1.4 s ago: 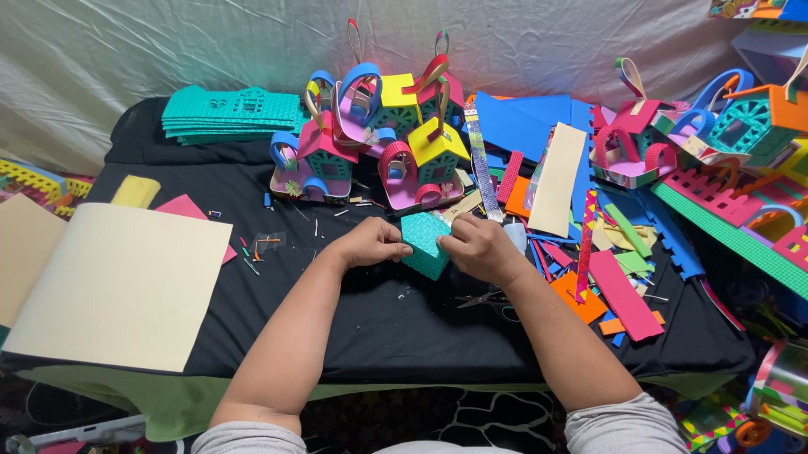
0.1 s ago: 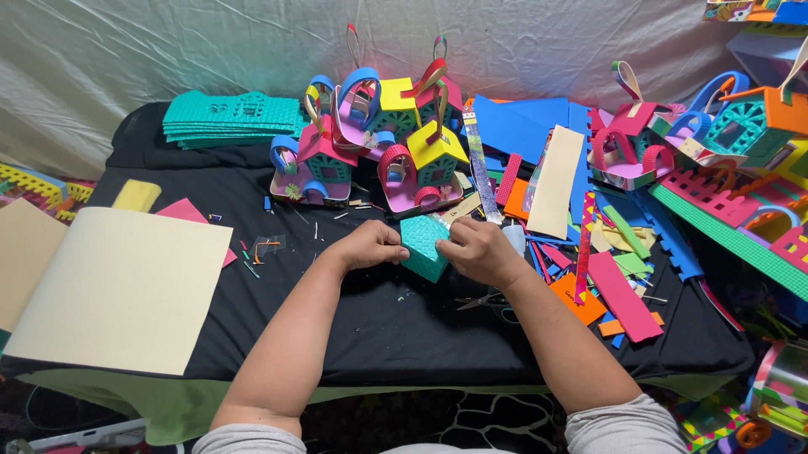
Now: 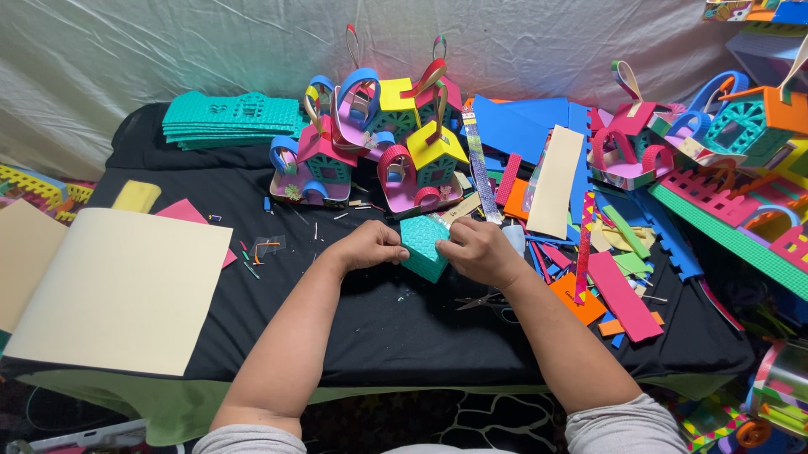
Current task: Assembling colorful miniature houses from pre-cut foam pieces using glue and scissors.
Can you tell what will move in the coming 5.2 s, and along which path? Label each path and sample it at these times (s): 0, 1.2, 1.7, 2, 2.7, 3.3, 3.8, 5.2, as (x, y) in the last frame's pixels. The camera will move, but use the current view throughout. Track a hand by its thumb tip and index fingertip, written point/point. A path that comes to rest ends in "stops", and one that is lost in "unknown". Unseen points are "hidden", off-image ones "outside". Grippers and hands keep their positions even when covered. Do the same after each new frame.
teal foam house body: (424, 246) (424, 247) (423, 246) (423, 246) (426, 236) (428, 242) (431, 254) (450, 193)
left hand: (409, 256)/(399, 262) (410, 258)/(405, 255) (412, 246)/(407, 247) (412, 246)/(406, 248) (410, 247)/(406, 236) (429, 250)/(434, 239) (438, 261)/(439, 254) (436, 222)/(432, 217)
right hand: (441, 246)/(445, 249) (441, 247)/(444, 250) (443, 243)/(446, 251) (444, 243)/(448, 252) (469, 239)/(450, 206) (439, 245)/(431, 208) (443, 248)/(439, 234) (489, 207)/(488, 203)

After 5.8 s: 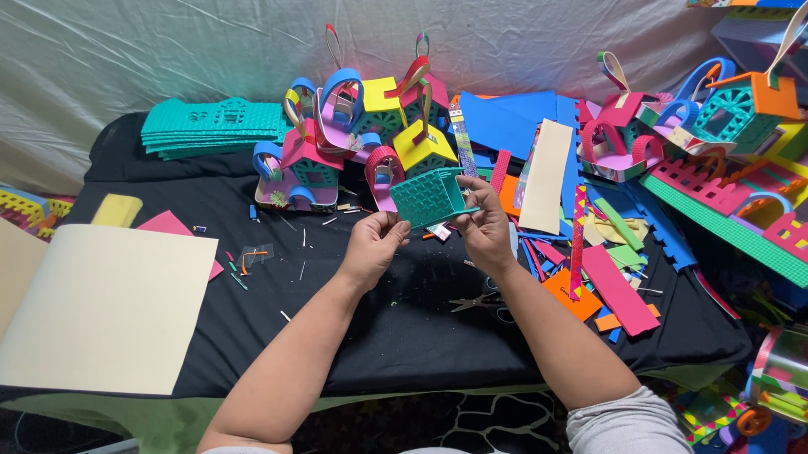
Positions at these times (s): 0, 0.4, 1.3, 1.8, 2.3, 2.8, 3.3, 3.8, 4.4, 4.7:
teal foam house body: (431, 198) (433, 194) (430, 197) (428, 198) (430, 203) (430, 201) (434, 207) (435, 210) (428, 228) (417, 228)
left hand: (409, 222)/(410, 228) (414, 219)/(414, 217) (417, 224)/(416, 227) (422, 231)/(419, 230) (416, 231)/(414, 233) (417, 226)/(414, 232) (424, 231)/(422, 230) (423, 227)/(422, 227) (433, 271)/(418, 189) (422, 259)/(417, 200)
right hand: (460, 217)/(466, 210) (447, 213)/(463, 202) (438, 214)/(459, 202) (440, 212)/(460, 202) (450, 212)/(464, 204) (447, 215)/(456, 202) (452, 210)/(455, 210) (453, 211)/(455, 216) (438, 233)/(440, 222) (426, 235)/(429, 223)

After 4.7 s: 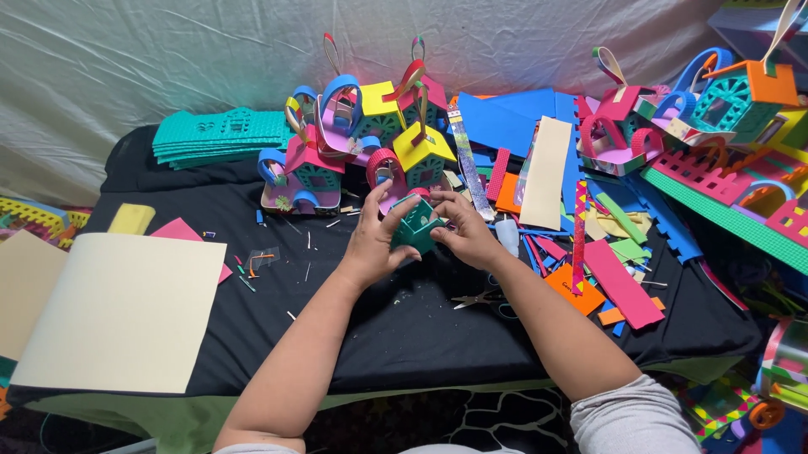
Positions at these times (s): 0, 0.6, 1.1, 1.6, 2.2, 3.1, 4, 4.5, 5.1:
teal foam house body: (417, 227) (411, 236) (416, 238) (421, 241) (420, 242) (417, 241) (416, 236) (414, 234) (410, 247)
left hand: (423, 257)/(416, 199) (414, 252)/(411, 245) (418, 252)/(416, 249) (418, 251)/(420, 249) (418, 250)/(418, 253) (414, 251)/(417, 248) (416, 258)/(417, 231) (409, 257)/(407, 234) (393, 278)/(388, 191)
right hand: (426, 233)/(429, 221) (417, 247)/(422, 239) (417, 246)/(420, 242) (421, 253)/(424, 246) (423, 258)/(424, 252) (418, 253)/(422, 247) (414, 246)/(423, 229) (416, 262)/(415, 212) (431, 261)/(426, 233)

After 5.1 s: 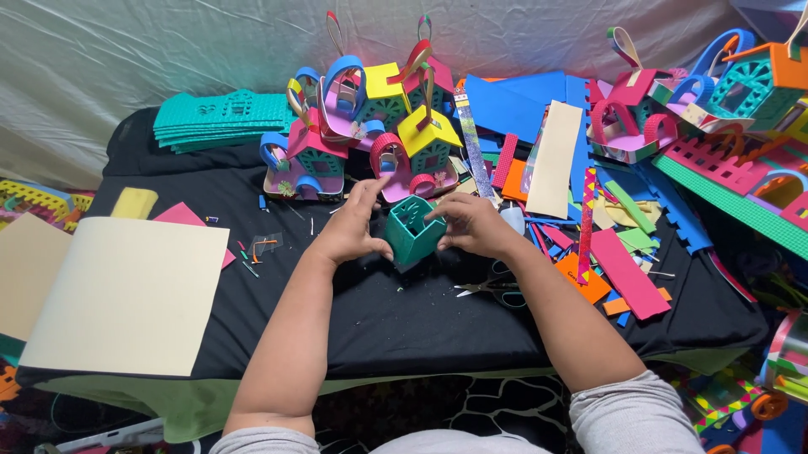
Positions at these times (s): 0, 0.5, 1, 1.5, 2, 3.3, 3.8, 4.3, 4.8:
teal foam house body: (413, 233) (406, 234) (421, 222) (419, 202) (422, 225) (413, 218) (442, 258) (440, 264) (420, 227)
left hand: (395, 264)/(390, 176) (396, 268)/(388, 177) (420, 265)/(427, 217) (421, 231)/(416, 198) (416, 218)/(421, 214) (413, 251)/(384, 164) (409, 243)/(409, 218) (421, 280)/(427, 238) (414, 282)/(409, 186)
right hand: (433, 247)/(429, 219) (422, 249)/(422, 226) (442, 211)/(436, 216) (421, 225)/(426, 204) (423, 215)/(425, 214) (417, 249)/(416, 244) (454, 192)/(445, 205) (442, 243)/(448, 219) (441, 229)/(440, 190)

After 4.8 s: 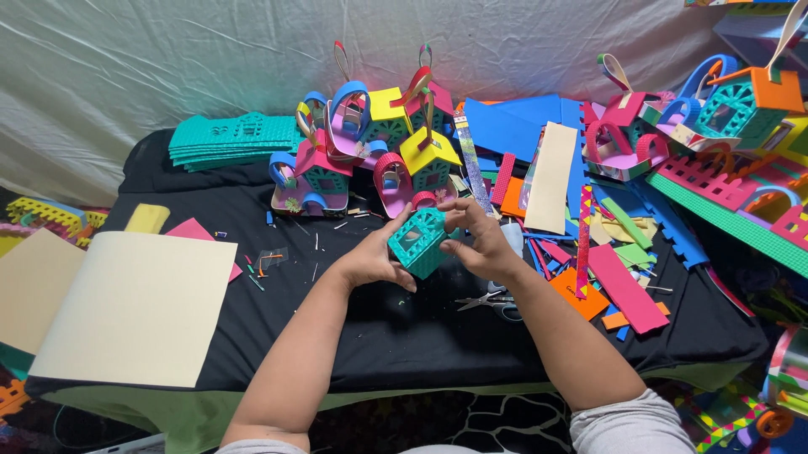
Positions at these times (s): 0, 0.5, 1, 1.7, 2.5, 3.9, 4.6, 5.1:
teal foam house body: (422, 242) (416, 245) (427, 236) (430, 261) (436, 286) (364, 215) stops
light pink foam square: hidden hidden hidden hidden hidden (399, 293) (391, 313) (393, 306)
left hand: (416, 296)/(411, 203) (411, 237)/(411, 199) (417, 283)/(410, 197) (429, 285)/(430, 213) (434, 312)/(433, 235) (374, 246)/(330, 176) (375, 247)/(334, 175) (375, 251)/(347, 180)
right hand: (442, 244)/(440, 206) (427, 261)/(443, 182) (436, 256)/(437, 196) (517, 144)/(513, 134) (634, 146)/(632, 147) (400, 304)/(401, 305) (403, 341)/(396, 262) (407, 292)/(406, 240)

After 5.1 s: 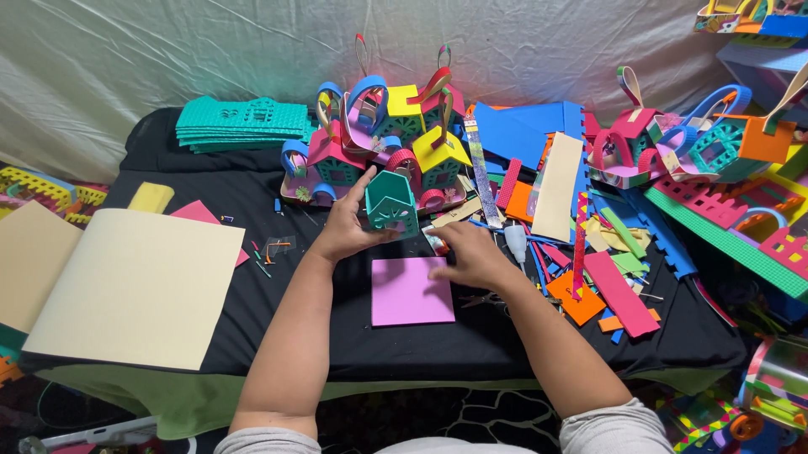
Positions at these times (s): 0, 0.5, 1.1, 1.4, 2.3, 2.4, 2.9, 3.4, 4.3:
teal foam house body: (391, 204) (422, 237) (433, 255) (434, 260) stops
left hand: (398, 239)/(375, 167) (420, 272)/(423, 209) (433, 291)/(426, 231) (418, 304)/(423, 206) (425, 301)/(431, 244) (418, 301)/(428, 238) (422, 292)/(425, 239) stops
right hand: (426, 280)/(427, 230) (446, 241)/(450, 215) (448, 283)/(438, 219) (447, 279)/(438, 225) (448, 288)/(440, 234) (450, 293)/(438, 229) (450, 281)/(440, 229) stops

